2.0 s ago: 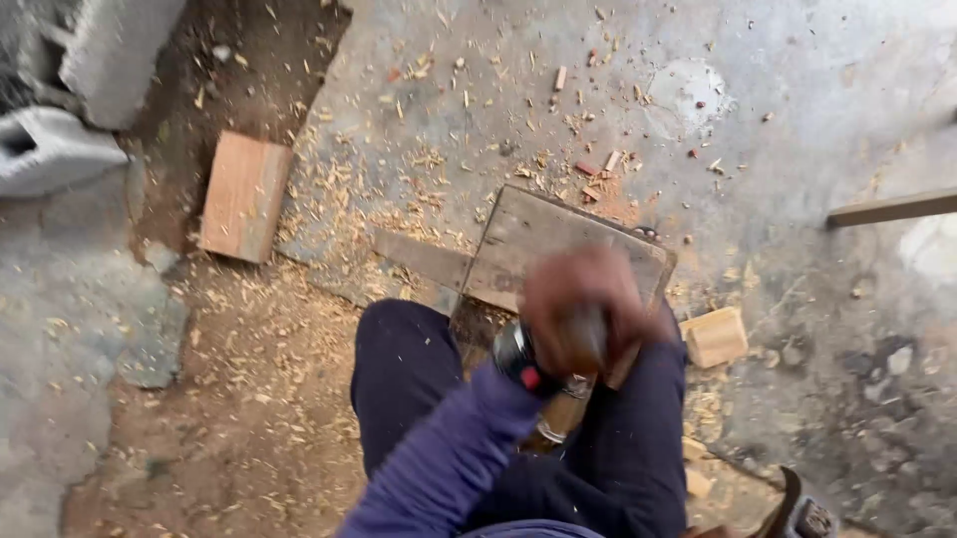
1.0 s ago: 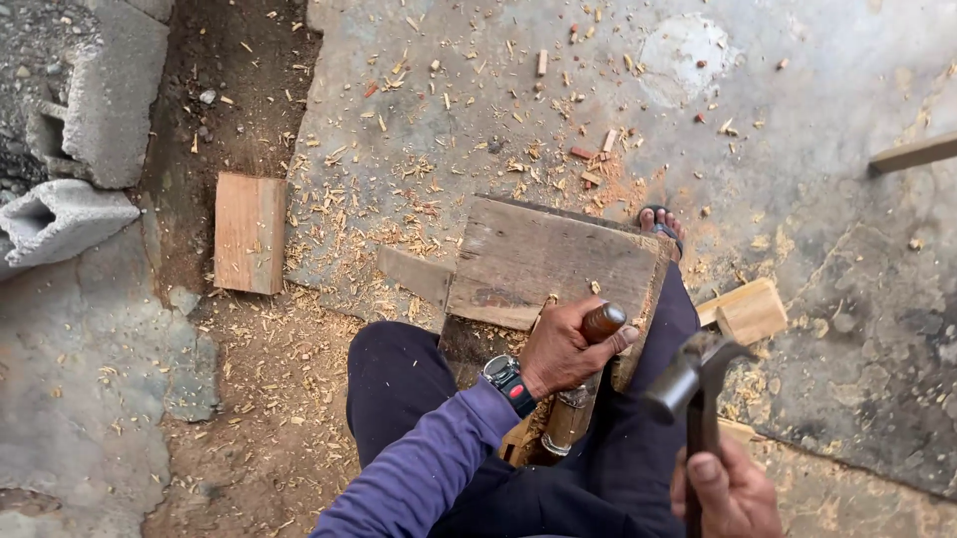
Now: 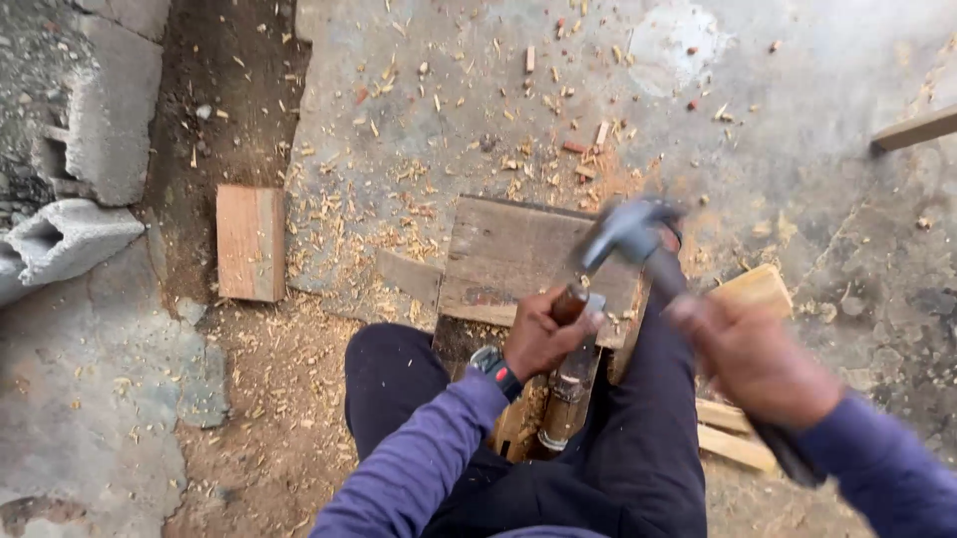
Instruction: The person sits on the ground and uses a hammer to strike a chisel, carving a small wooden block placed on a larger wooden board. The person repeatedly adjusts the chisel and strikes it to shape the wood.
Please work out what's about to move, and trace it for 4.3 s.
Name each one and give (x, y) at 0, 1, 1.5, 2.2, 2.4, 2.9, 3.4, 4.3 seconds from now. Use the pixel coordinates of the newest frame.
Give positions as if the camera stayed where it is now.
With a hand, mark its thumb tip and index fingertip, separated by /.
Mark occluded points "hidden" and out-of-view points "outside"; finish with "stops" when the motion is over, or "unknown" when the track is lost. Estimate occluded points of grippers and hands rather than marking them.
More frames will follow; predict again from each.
claw hammer with dark handle: (676, 291) (626, 369) (689, 383) (715, 298) (649, 303) (653, 274) (642, 297) (716, 190)
narrow chisel with brown wooden handle: (564, 311) (549, 325) (537, 303) (559, 302) (562, 299) (569, 293) (561, 281) (563, 271)
left hand: (599, 316)/(585, 314) (595, 355)/(586, 350) (582, 302)/(564, 314) (601, 309)/(587, 307) (601, 302)/(585, 300) (603, 300)/(591, 294) (593, 293)/(577, 296) (596, 279)/(584, 283)
right hand: (687, 303)/(699, 335) (638, 389)/(639, 427) (665, 414)/(669, 405) (680, 345)/(684, 334) (647, 324)/(674, 334) (661, 284)/(688, 300) (630, 334)/(668, 351) (722, 240)/(744, 238)

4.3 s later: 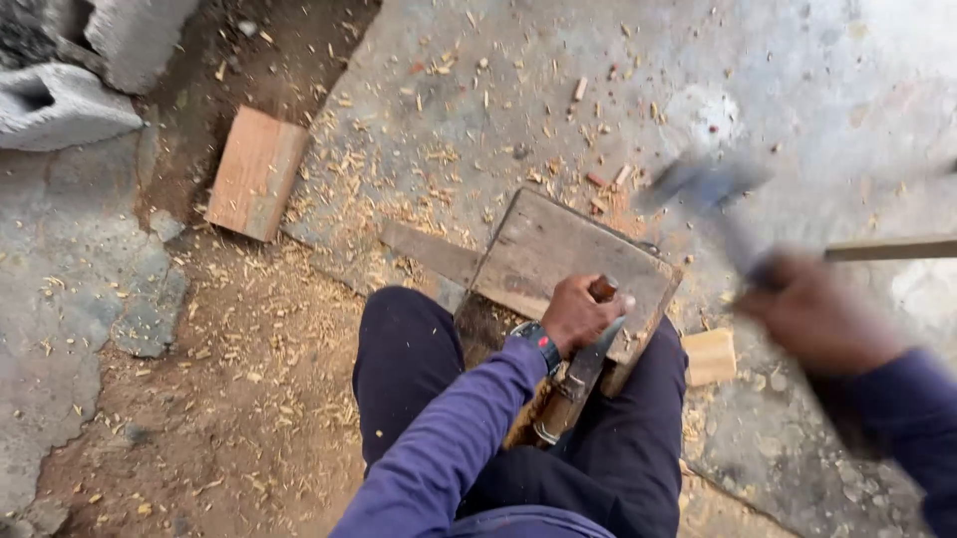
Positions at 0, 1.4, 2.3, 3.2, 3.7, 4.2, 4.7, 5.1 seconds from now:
claw hammer with dark handle: (748, 257) (675, 424) (677, 433) (644, 444) (703, 459) (629, 458) (680, 461) (668, 451)
narrow chisel with brown wooden handle: (598, 293) (547, 334) (551, 392) (574, 424) (586, 441) (602, 412) (618, 381) (599, 317)
left hand: (629, 306)/(612, 309) (591, 341)/(570, 350) (601, 405)/(571, 404) (620, 433)/(592, 427) (623, 461)/(600, 446) (603, 444)/(591, 430) (656, 390)/(633, 382) (646, 330)/(609, 333)
right hand: (745, 300)/(760, 303) (641, 464)/(657, 455) (667, 478)/(697, 405) (665, 500)/(669, 428) (670, 512)/(681, 464) (651, 508)/(665, 472) (669, 506)/(693, 461) (660, 506)/(685, 459)

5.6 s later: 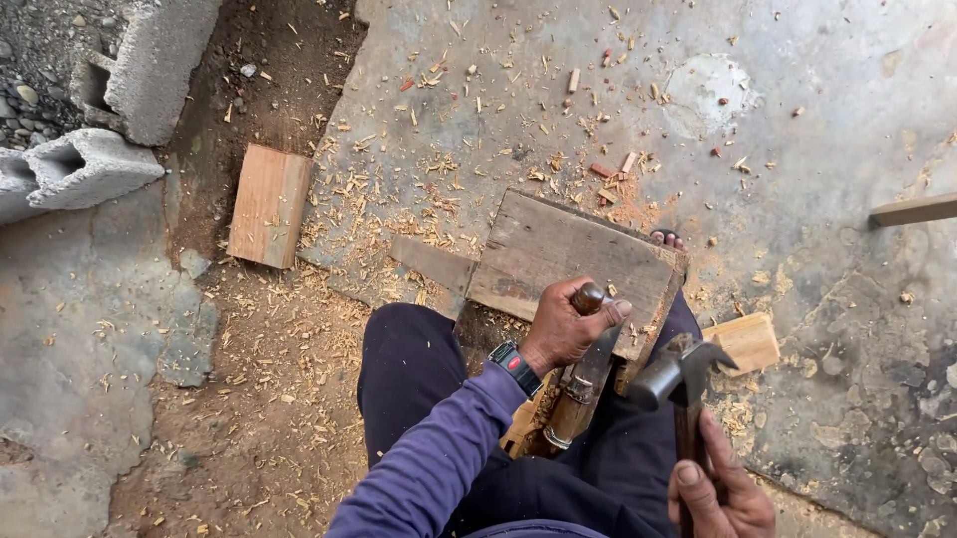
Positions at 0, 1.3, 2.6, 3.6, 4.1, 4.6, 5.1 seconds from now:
claw hammer with dark handle: (688, 426) (654, 388) (769, 418) outside (790, 384) (678, 371) (647, 366)
narrow chisel with brown wooden handle: (583, 303) (579, 320) (612, 340) (594, 341) (582, 334) (583, 330) hidden
left hand: (629, 312)/(600, 321) (622, 338)/(597, 329) (654, 354)/(624, 346) (631, 350)/(605, 347) (628, 345)/(601, 344) (624, 343)/(613, 329) (613, 336)/(603, 329)
right hand: (684, 473)/(706, 423) (654, 392)/(658, 353) (734, 445)/(776, 389) (929, 350)/outside (777, 415)/(823, 348) (676, 420)/(690, 359) (692, 375)/(691, 330)

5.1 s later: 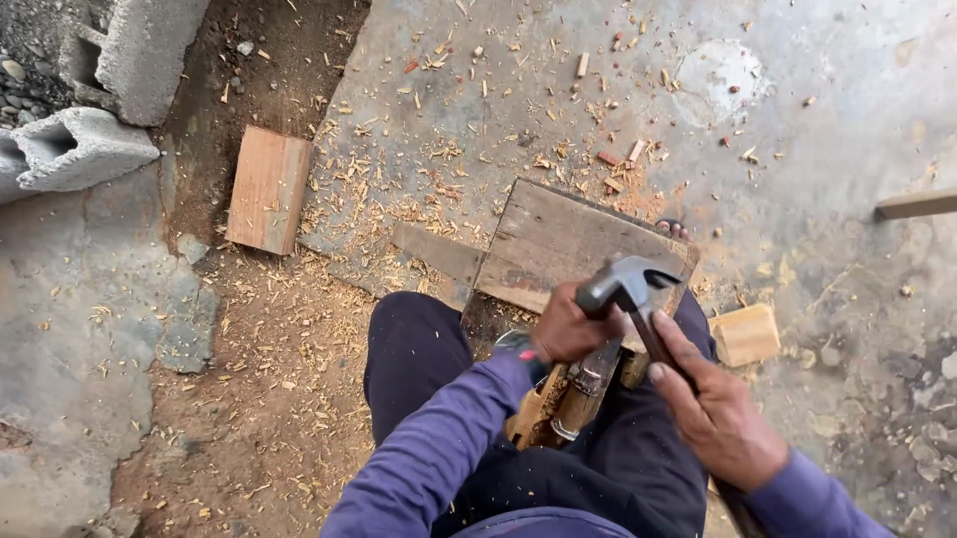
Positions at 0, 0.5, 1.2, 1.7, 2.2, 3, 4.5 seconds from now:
claw hammer with dark handle: (661, 351) (656, 335) (803, 225) (642, 324) (651, 388) (651, 369) (705, 407)
narrow chisel with brown wooden handle: hidden hidden (586, 292) (583, 289) (580, 327) hidden (565, 312)
left hand: (625, 321)/(614, 314) (622, 309)/(615, 298) (614, 306)/(602, 303) (612, 309)/(605, 300) (623, 356)/(595, 350) (628, 320)/(624, 312) (612, 330)/(588, 335)
right hand: (708, 360)/(706, 314) (668, 332)/(664, 277) (771, 236)/(775, 187) (662, 313)/(664, 267) (652, 399)/(658, 352) (657, 396)/(660, 345) (707, 422)/(717, 372)

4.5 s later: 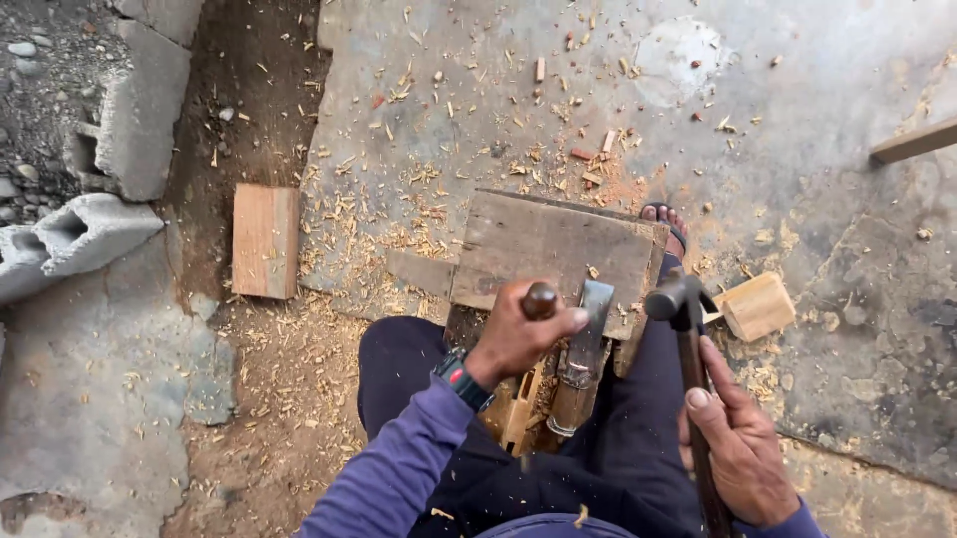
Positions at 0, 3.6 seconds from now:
claw hammer with dark handle: (692, 381) (668, 448)
narrow chisel with brown wooden handle: (537, 305) (562, 432)
left hand: (584, 316)/(562, 324) (587, 431)/(574, 418)
right hand: (694, 395)/(701, 344) (672, 474)/(689, 460)

